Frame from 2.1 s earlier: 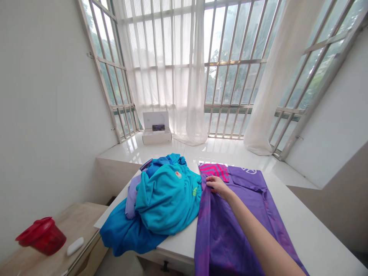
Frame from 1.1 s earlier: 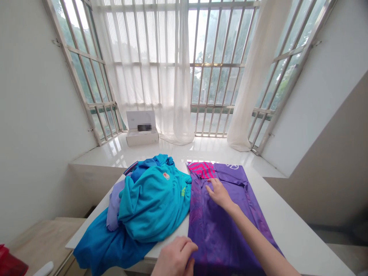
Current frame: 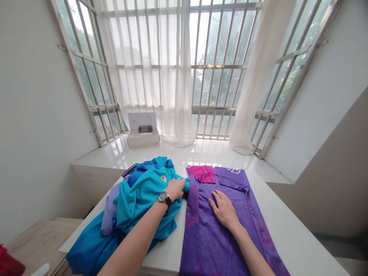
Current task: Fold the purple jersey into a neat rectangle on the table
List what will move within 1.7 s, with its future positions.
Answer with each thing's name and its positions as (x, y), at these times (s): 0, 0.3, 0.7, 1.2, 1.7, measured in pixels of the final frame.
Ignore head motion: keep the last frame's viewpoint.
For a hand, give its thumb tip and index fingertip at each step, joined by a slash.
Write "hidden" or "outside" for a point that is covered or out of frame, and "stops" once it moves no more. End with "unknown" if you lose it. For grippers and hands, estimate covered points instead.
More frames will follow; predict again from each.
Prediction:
left hand: (182, 192)/(186, 184) (169, 171)/(170, 155) (150, 174)/(145, 171) (159, 172)/(159, 170) (174, 183)/(174, 180)

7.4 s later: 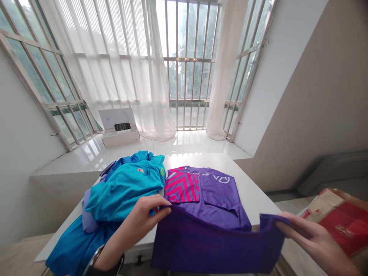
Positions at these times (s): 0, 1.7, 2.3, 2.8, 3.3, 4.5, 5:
purple jersey with pink stripes: (208, 221) (211, 213) (210, 199) (208, 194) (208, 189) stops
left hand: (172, 208)/(172, 212) (168, 224)/(171, 224) (178, 184)/(180, 183) (178, 183)/(179, 180) (180, 178)/(181, 179) stops
right hand: (265, 215)/(263, 213) (272, 246)/(271, 249) (243, 197)/(242, 199) (236, 190)/(239, 193) (237, 188)/(239, 193) (237, 188)/(237, 189) (234, 186)/(235, 190)

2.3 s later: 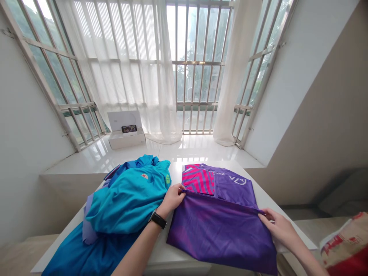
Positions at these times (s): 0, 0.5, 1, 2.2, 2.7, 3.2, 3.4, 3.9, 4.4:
purple jersey with pink stripes: (220, 215) (217, 207) (216, 202) stops
left hand: (184, 194)/(186, 193) (184, 192)/(184, 190) (185, 187)/(187, 189) (187, 189)/(189, 188) (187, 187)/(188, 190) (187, 189)/(189, 189) (187, 190)/(189, 189) (187, 186)/(188, 189) (189, 193)/(188, 190)
right hand: (259, 216)/(257, 217) (249, 205)/(253, 209) (250, 203)/(253, 208) (250, 203)/(249, 203) (246, 200)/(248, 205) (250, 204)/(249, 205) (248, 200)/(248, 206) (248, 203)/(250, 207) (242, 204)/(246, 206)

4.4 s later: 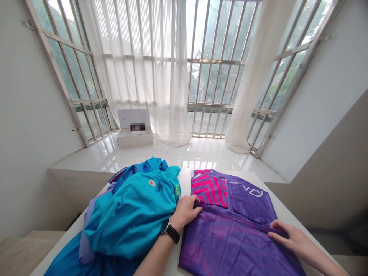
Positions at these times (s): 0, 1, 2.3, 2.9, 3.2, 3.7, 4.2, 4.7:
left hand: (201, 208)/(200, 205) (198, 204)/(208, 203) (200, 202)/(205, 201) (198, 201)/(202, 200) (196, 201)/(201, 201) (195, 201)/(198, 201) (216, 223)/(208, 200) (212, 215)/(205, 195)
right hand: (269, 231)/(272, 233) (273, 230)/(269, 226) (273, 225)/(271, 227) (273, 228)/(270, 228) (272, 228)/(270, 228) (275, 229)/(274, 226) (256, 246)/(263, 226) (253, 232)/(261, 216)

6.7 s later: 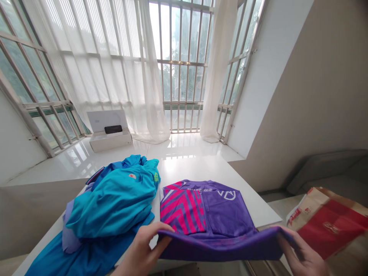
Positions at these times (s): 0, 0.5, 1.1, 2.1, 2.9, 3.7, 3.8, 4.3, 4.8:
purple jersey with pink stripes: (208, 224) (204, 204) (201, 202) (198, 195) (178, 187) (178, 187) (178, 187) (178, 194) (179, 194)
left hand: (170, 234)/(173, 235) (173, 185)/(173, 188) (168, 183)/(167, 188) (178, 194)/(179, 193) (182, 202)/(184, 189) (174, 226)/(178, 207) (169, 232)/(175, 216) (163, 225)/(164, 228) (170, 216)/(171, 212)

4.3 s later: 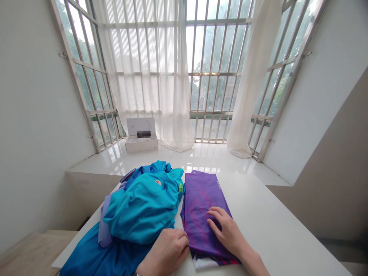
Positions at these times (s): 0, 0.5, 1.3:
left hand: (186, 248)/(188, 252) (196, 239)/(197, 235) (198, 237)/(199, 241)
right hand: (209, 221)/(206, 215) (204, 217)/(206, 226) (217, 206)/(214, 211)

